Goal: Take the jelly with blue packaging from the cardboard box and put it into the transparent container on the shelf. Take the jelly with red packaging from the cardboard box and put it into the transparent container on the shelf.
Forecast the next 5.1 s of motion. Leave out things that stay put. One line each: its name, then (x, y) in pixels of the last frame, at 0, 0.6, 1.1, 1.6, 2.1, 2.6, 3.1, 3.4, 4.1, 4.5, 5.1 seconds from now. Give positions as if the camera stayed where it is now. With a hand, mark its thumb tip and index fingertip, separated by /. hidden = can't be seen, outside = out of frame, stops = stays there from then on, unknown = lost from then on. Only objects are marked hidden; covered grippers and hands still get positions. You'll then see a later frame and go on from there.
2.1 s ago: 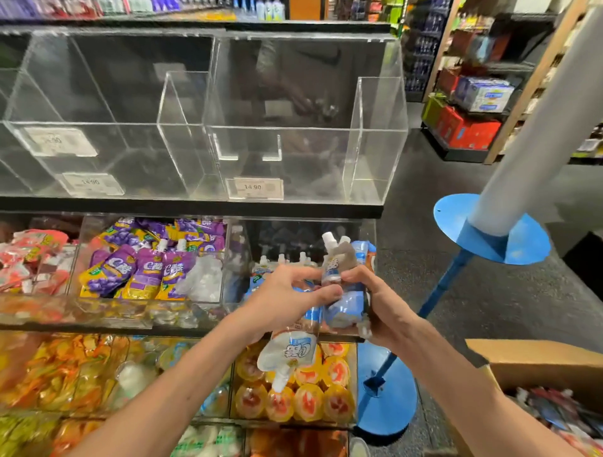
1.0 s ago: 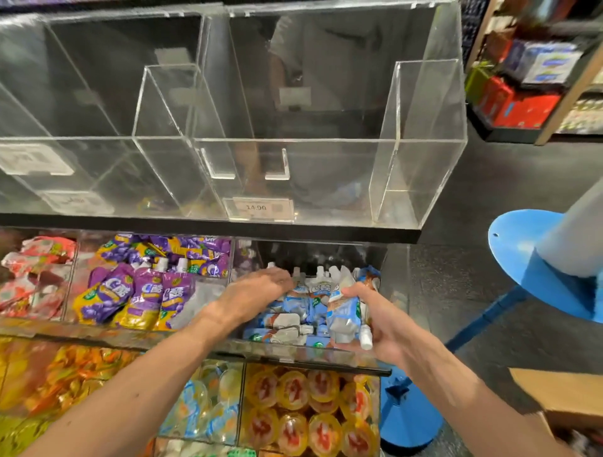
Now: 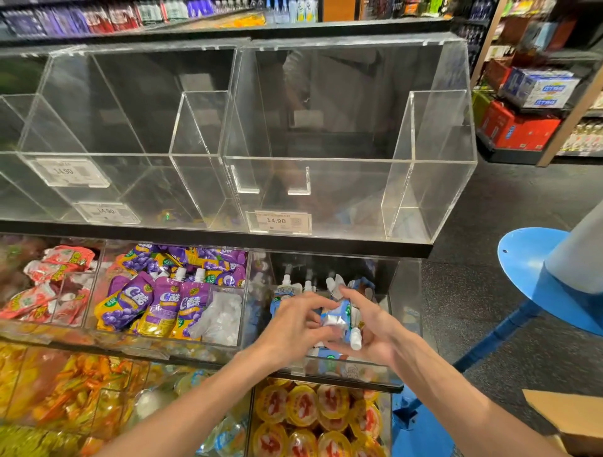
bunch of blue jelly pouches: (340, 318) (353, 321) (355, 314) (347, 316) (338, 298) (340, 303) (340, 314) (309, 312) stops
left hand: (343, 330)/(339, 303) (298, 315)/(309, 299) (352, 303)/(353, 273) (321, 313)/(328, 285) (302, 292)/(304, 280) (333, 290)/(331, 279) (329, 288)/(322, 295) (377, 304)/(380, 306) outside outside outside
right hand: (335, 291)/(323, 315) (341, 294)/(340, 311) (340, 302)/(328, 316) (351, 281)/(336, 306) (374, 303)/(371, 296) (339, 326)/(348, 302) (363, 324)/(356, 291) (403, 339)/(398, 340) outside outside outside

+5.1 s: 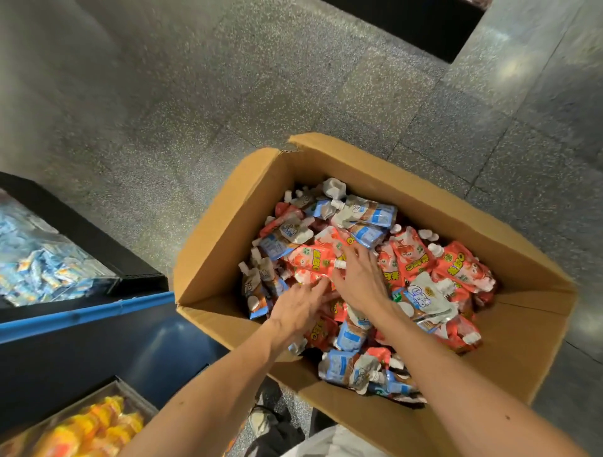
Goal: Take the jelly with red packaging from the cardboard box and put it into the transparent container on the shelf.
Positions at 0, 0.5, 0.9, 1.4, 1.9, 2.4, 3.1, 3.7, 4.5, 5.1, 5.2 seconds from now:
bunch of red jelly pouches: (318, 261) (297, 282) (295, 290) (74, 428) outside hidden hidden hidden hidden hidden hidden
left hand: (316, 305)/(323, 276) (288, 315)/(270, 291) (272, 327)/(251, 297) outside unknown
right hand: (333, 267)/(341, 244) (291, 274)/(311, 258) (305, 278)/(321, 285) outside unknown

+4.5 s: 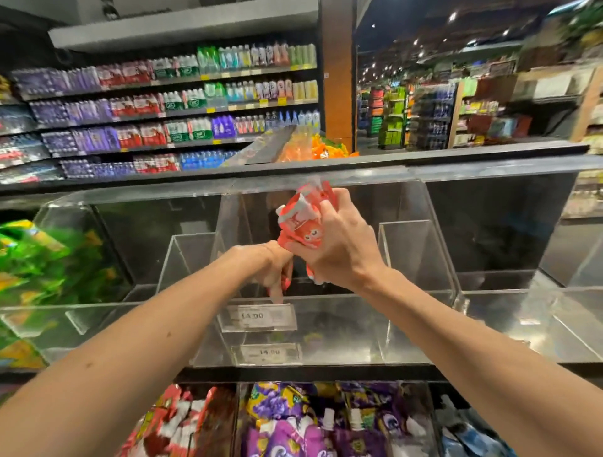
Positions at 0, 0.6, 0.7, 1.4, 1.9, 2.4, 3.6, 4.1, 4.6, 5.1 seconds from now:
bunch of red jelly pouches: (303, 224) (309, 248) (307, 249) (308, 249) (317, 255) (311, 267) (309, 277) (313, 288) (316, 296) (322, 302)
left hand: (277, 302)/(283, 282) (271, 284)/(284, 263) (282, 266)/(300, 225) (294, 272)/(305, 236) (305, 260)/(306, 261) (286, 278)/(280, 280) (291, 236)/(280, 231) (294, 243)/(291, 234) (319, 274)/(299, 287) (301, 308)/(312, 295)
right hand: (281, 239)/(310, 205) (293, 265)/(320, 240) (292, 266)/(320, 244) (289, 261)/(313, 248) (296, 268)/(327, 248) (304, 293)/(310, 267) (325, 287)/(334, 282) (323, 288)/(323, 285) (333, 309)/(340, 302) (340, 306)/(337, 290)

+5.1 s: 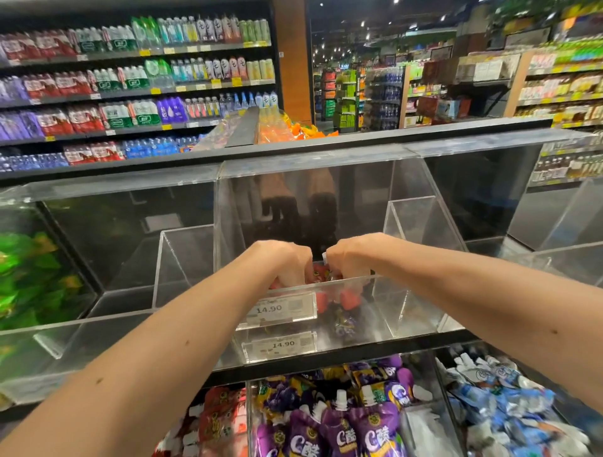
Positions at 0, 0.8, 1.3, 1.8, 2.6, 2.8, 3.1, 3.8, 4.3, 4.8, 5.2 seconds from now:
bunch of red jelly pouches: (325, 287) (318, 302) stops
left hand: (304, 296)/(311, 281) (576, 396)/(539, 425) outside outside outside outside outside outside outside outside outside
right hand: (341, 289)/(334, 273) (551, 418)/(584, 437) outside outside outside outside outside outside outside outside unknown

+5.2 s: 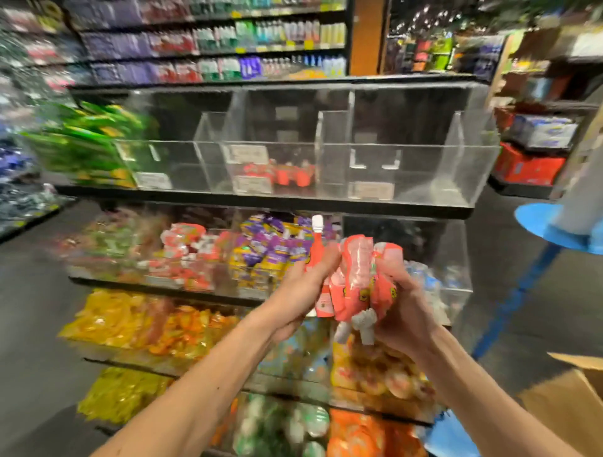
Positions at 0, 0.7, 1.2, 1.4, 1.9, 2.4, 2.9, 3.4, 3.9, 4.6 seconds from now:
bunch of red jelly pouches: (354, 278) (247, 170) (254, 80) (264, 85) (291, 107) (287, 108) (283, 112) (288, 118) (282, 119) (280, 126)
left hand: (340, 244)/(350, 265) (227, 168)/(225, 156) (242, 99)/(234, 76) (245, 104)/(247, 86) (257, 131)/(265, 130) (261, 162)/(269, 162) (258, 166)/(262, 165) (276, 128)/(285, 125) (273, 101)/(280, 107) (255, 143)/(256, 141)
right hand: (380, 257)/(355, 277) (266, 148)/(234, 153) (265, 56)/(244, 65) (265, 68)/(257, 76) (278, 100)/(290, 102) (276, 101)/(282, 100) (273, 106)/(276, 110) (274, 107)/(276, 112) (275, 103)/(273, 114) (273, 115)/(271, 124)

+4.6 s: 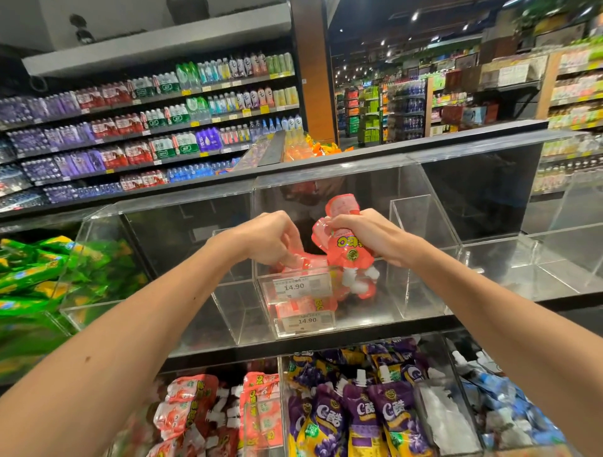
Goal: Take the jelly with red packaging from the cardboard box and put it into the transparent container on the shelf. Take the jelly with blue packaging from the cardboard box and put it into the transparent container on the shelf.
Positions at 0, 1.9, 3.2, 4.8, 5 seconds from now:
bunch of red jelly pouches: (344, 237) (363, 223) (307, 267) hidden hidden
left hand: (302, 264)/(300, 260) (352, 288)/(350, 280) (291, 256)/(293, 245) unknown
right hand: (327, 222)/(330, 237) (340, 200)/(349, 217) (298, 271)/(297, 265) unknown

